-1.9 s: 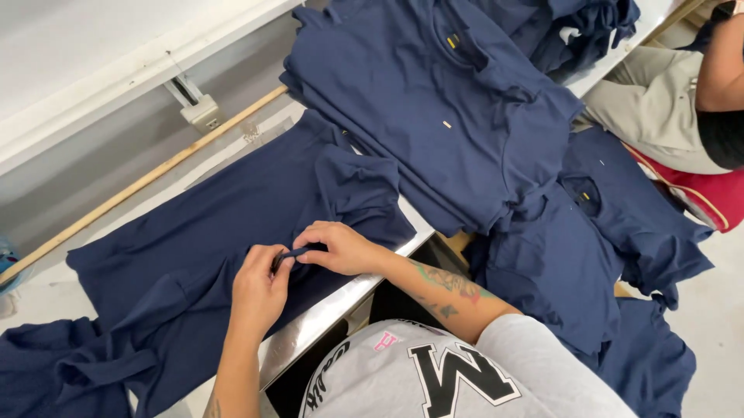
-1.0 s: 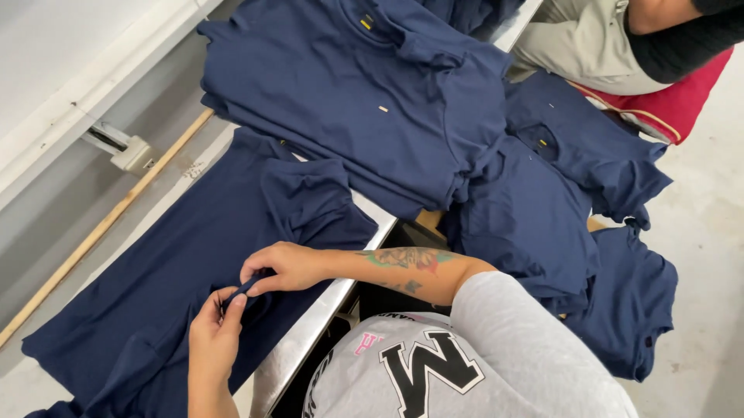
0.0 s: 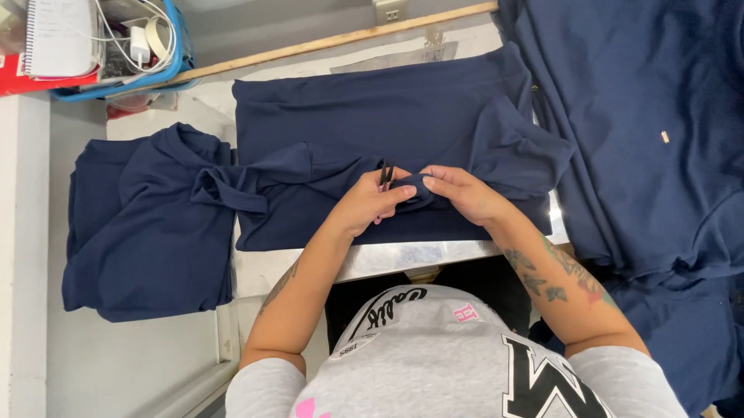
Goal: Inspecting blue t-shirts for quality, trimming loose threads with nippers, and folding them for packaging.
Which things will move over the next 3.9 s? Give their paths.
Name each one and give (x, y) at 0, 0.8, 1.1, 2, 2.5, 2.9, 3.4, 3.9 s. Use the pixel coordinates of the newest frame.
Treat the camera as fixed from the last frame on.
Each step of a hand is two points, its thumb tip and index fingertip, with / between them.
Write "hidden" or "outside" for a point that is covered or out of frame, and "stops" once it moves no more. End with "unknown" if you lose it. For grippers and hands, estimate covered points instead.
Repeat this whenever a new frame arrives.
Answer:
navy blue t-shirt: (389, 145) (393, 145) (390, 145) (387, 146) (387, 141) (398, 171) (388, 161) (380, 142)
black thread nippers: (385, 176) (395, 199) (390, 217) (386, 179) hidden hidden hidden hidden
left hand: (415, 187)/(414, 185) (402, 188)/(402, 184) (395, 193)/(394, 201) (404, 179)/(407, 184) (411, 179)/(409, 172) (417, 145)/(415, 135) (348, 151)/(351, 136) (317, 149)/(334, 129)
right hand: (428, 177)/(418, 187) (426, 186)/(430, 188) (428, 190)/(435, 205) (432, 180)/(423, 199) (421, 181)/(423, 171) (444, 150)/(435, 143) (474, 98)/(461, 90) (412, 89)/(420, 89)

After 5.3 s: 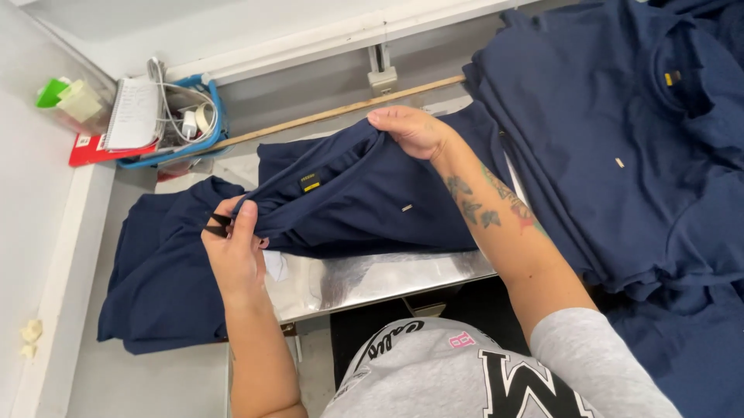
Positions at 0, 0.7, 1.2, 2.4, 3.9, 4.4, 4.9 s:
navy blue t-shirt: (360, 197) (361, 197) (368, 193) (384, 185) (393, 189) stops
black thread nippers: (220, 225) (226, 210) (239, 196) (253, 176) stops
left hand: (250, 204)/(254, 201) (258, 191)/(259, 195) (266, 177)/(261, 183) (277, 161)/(275, 170) (286, 156)/(287, 176) stops
right hand: (372, 119)/(358, 125) (387, 147)/(380, 139) (404, 147)/(397, 126) (421, 138)/(419, 106) (434, 155)/(431, 107) (434, 155)/(435, 119) (437, 151)/(443, 122)

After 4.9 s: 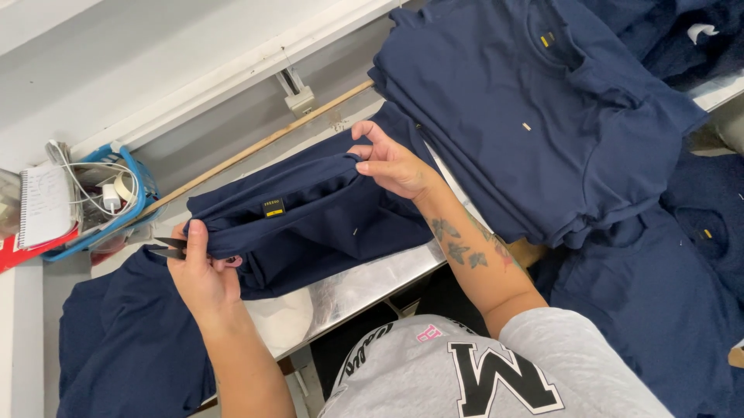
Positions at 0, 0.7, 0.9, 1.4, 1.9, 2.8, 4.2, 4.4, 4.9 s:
navy blue t-shirt: (320, 218) (295, 105) (325, 138) (233, 237) (238, 257) (296, 231) (313, 236) (308, 230) (321, 227)
black thread nippers: (172, 247) (77, 224) (164, 214) (8, 267) (32, 292) (190, 174) (245, 201) (231, 188) (260, 210)
left hand: (196, 223)/(202, 235) (108, 173)/(101, 169) (179, 168)/(170, 176) (72, 217)/(70, 238) (83, 244)/(79, 259) (234, 164)/(218, 164) (278, 187)/(265, 171) (262, 174)/(250, 164) (284, 205)/(271, 205)
right hand: (359, 167)/(356, 137) (328, 21)/outside (318, 27)/(317, 31) (240, 85)/(227, 109) (224, 106)/(229, 125) (284, 128)/(273, 119) (293, 121)/(279, 120) (304, 141)/(287, 132) (323, 131)/(310, 130)

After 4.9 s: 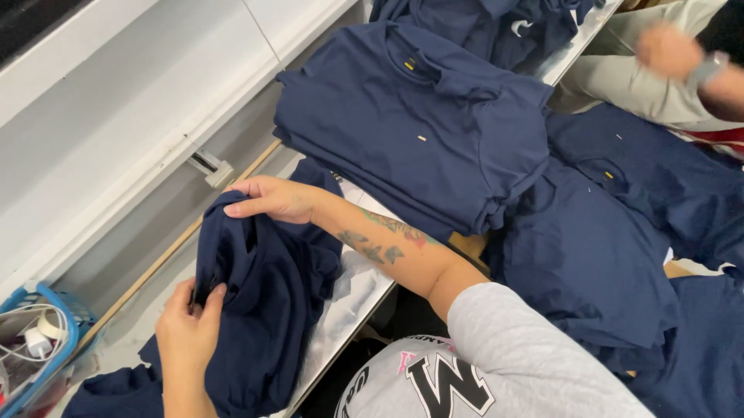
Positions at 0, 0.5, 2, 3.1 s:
navy blue t-shirt: (262, 302) (265, 305) (241, 321) (199, 271)
black thread nippers: (195, 307) (156, 338) (193, 277) outside
left hand: (220, 292)/(208, 296) (187, 316)/(183, 314) (219, 261)/(225, 263) (21, 280)/(36, 302)
right hand: (228, 213)/(216, 215) (266, 223)/(258, 219) (245, 232)/(240, 239) (164, 136)/(156, 140)

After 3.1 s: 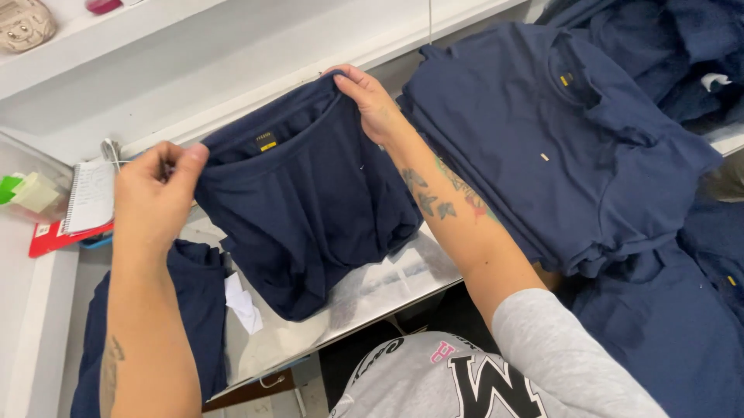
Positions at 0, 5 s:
navy blue t-shirt: (314, 203) (298, 237)
right hand: (334, 76)/(325, 77) (359, 152)/(351, 130)

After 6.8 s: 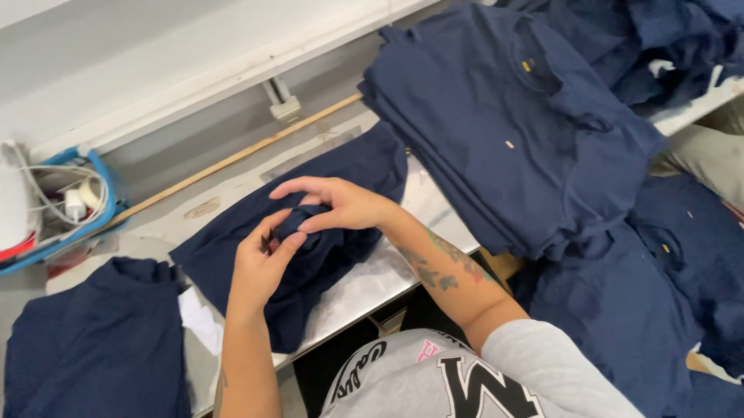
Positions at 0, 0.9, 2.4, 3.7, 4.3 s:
navy blue t-shirt: (308, 244) (319, 244) (313, 246) (292, 250) (298, 249)
black thread nippers: hidden (258, 231) (240, 239) (249, 215) (260, 215)
left hand: (301, 234)/(287, 208) (297, 227)/(292, 221) (275, 228)/(276, 221) (282, 207)/(287, 205) (289, 212)/(295, 217)
right hand: (300, 227)/(273, 189) (313, 222)/(305, 225) (305, 224)/(296, 217) (307, 200)/(302, 207) (308, 202)/(298, 204)

